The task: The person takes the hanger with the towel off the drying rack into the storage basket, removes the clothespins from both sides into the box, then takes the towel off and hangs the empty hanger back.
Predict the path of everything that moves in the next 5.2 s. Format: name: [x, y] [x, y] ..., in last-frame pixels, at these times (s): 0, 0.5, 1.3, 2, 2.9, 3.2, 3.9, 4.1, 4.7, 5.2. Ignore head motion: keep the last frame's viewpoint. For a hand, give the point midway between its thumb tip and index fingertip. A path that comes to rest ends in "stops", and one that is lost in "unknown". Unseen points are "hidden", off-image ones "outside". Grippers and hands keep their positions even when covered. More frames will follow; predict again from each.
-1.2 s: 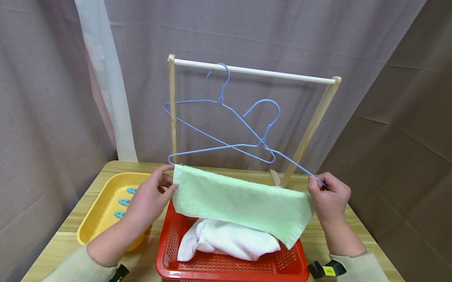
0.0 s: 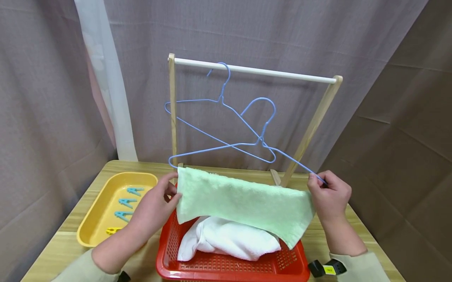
blue wire hanger: [256, 154] [257, 153] [261, 148] [261, 148] [261, 146] [261, 146] [258, 148] [257, 148] stops
left hand: [189, 185] [191, 191] [192, 195] [191, 198] [190, 199] [190, 196] [186, 172] [184, 166] [185, 165] [185, 169]

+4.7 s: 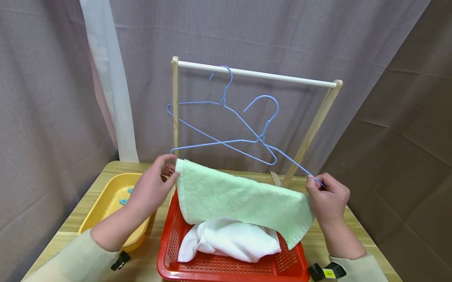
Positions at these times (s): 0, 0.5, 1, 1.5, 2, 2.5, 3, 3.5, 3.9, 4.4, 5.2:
left hand: [186, 166] [186, 171] [189, 177] [192, 183] [194, 190] [196, 196] [197, 200] [198, 205] [198, 209] [197, 214] [197, 218]

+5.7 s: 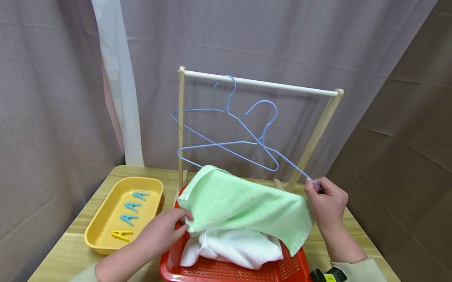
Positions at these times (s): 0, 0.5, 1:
left hand: [199, 223] [192, 217] unknown

